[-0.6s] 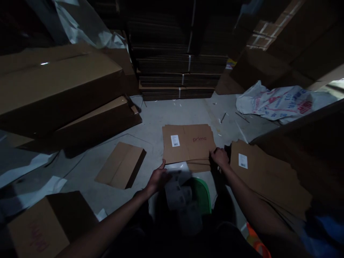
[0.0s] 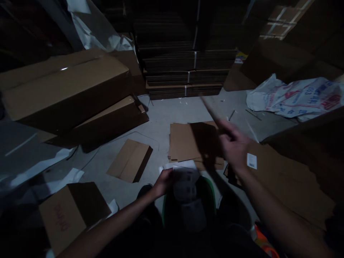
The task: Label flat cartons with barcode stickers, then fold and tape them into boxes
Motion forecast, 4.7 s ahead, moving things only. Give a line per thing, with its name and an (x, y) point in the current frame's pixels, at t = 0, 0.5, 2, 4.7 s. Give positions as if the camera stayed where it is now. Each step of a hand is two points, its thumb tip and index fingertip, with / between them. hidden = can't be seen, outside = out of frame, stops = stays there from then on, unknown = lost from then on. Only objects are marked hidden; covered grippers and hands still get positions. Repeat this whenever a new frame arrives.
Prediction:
flat brown carton: (216, 118) (276, 181) (276, 181) hidden
white barcode sticker: (209, 148) (250, 162) (250, 162) hidden
white barcode sticker: hidden (181, 166) (185, 142) (245, 161)
left hand: (182, 175)/(179, 179) (183, 171)/(182, 163) (180, 174)/(179, 170) (184, 182)/(186, 183)
right hand: (220, 132)/(219, 127) (186, 168)/(182, 165) (188, 141)/(189, 142) (188, 131)/(190, 132)

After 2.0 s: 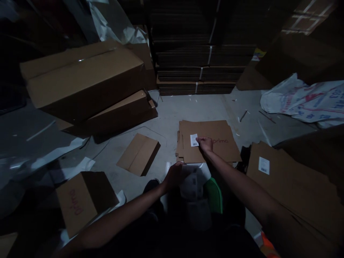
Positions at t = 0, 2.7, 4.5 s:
flat brown carton: hidden (203, 140) (238, 118)
white barcode sticker: (195, 140) (259, 164) hidden
white barcode sticker: hidden (197, 130) (206, 133)
left hand: (188, 172)/(186, 168) (192, 180)/(193, 181) unknown
right hand: (196, 139)/(197, 141) (199, 129)/(200, 131) (268, 124)/(260, 128)

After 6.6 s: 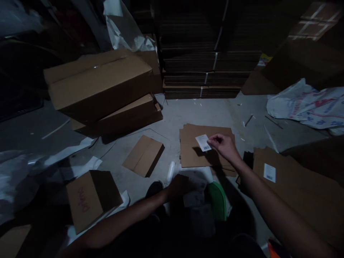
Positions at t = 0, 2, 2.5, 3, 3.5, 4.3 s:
strip of barcode labels: (196, 195) (202, 190) (206, 192) (198, 188) stops
white barcode sticker: (203, 143) (280, 166) stops
white barcode sticker: hidden hidden (203, 167) (192, 163) (198, 136) (193, 140)
left hand: (196, 187)/(185, 191) (202, 175)/(203, 172) (206, 175)/(205, 166) (198, 169)/(194, 172) (199, 181)/(189, 182) (196, 181)/(186, 186)
right hand: (206, 143)/(207, 144) outside (207, 169)/(205, 168) (202, 165)/(202, 168) (200, 137)/(200, 139) (195, 139)/(197, 139)

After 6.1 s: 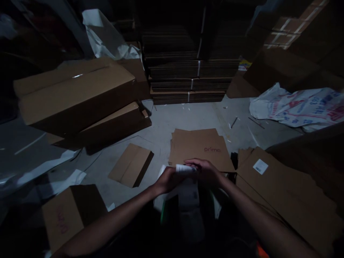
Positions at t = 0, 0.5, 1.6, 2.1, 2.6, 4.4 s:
strip of barcode labels: (188, 192) (185, 194) (183, 203) (185, 205) (185, 204) (192, 193)
white barcode sticker: (185, 169) (184, 167) hidden (187, 149) (187, 149) (275, 172)
left hand: (186, 177)/(186, 177) (183, 171)/(181, 172) (178, 180)/(178, 176) (177, 184)/(179, 173) (177, 184)/(179, 174) (193, 178)/(193, 179)

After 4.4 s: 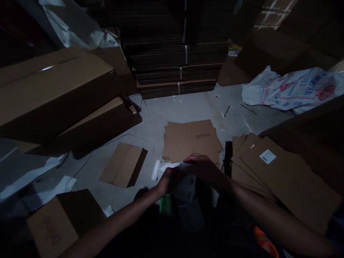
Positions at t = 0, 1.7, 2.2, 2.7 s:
strip of barcode labels: (185, 188) hidden (177, 189) (183, 189)
flat brown carton: (192, 140) (192, 140) (191, 141) (228, 118)
white barcode sticker: hidden (176, 141) (177, 140) (199, 140)
right hand: (188, 166)/(185, 163) (177, 139)/(179, 139) (207, 146)/(218, 141) (253, 118)/(254, 129)

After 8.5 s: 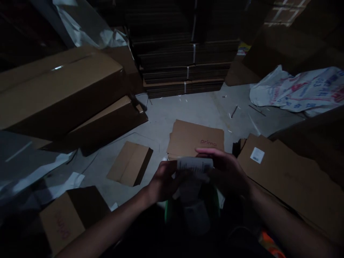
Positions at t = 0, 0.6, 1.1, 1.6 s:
strip of barcode labels: (192, 183) (182, 194) (185, 192) (190, 195)
white barcode sticker: (195, 166) (183, 167) (202, 152) (189, 144)
left hand: (189, 174)/(188, 177) (181, 171)/(177, 180) (177, 170)/(174, 170) (179, 176)/(177, 174)
right hand: (200, 170)/(196, 152) (188, 171)/(188, 171) (207, 152)/(207, 154) (189, 141)/(193, 145)

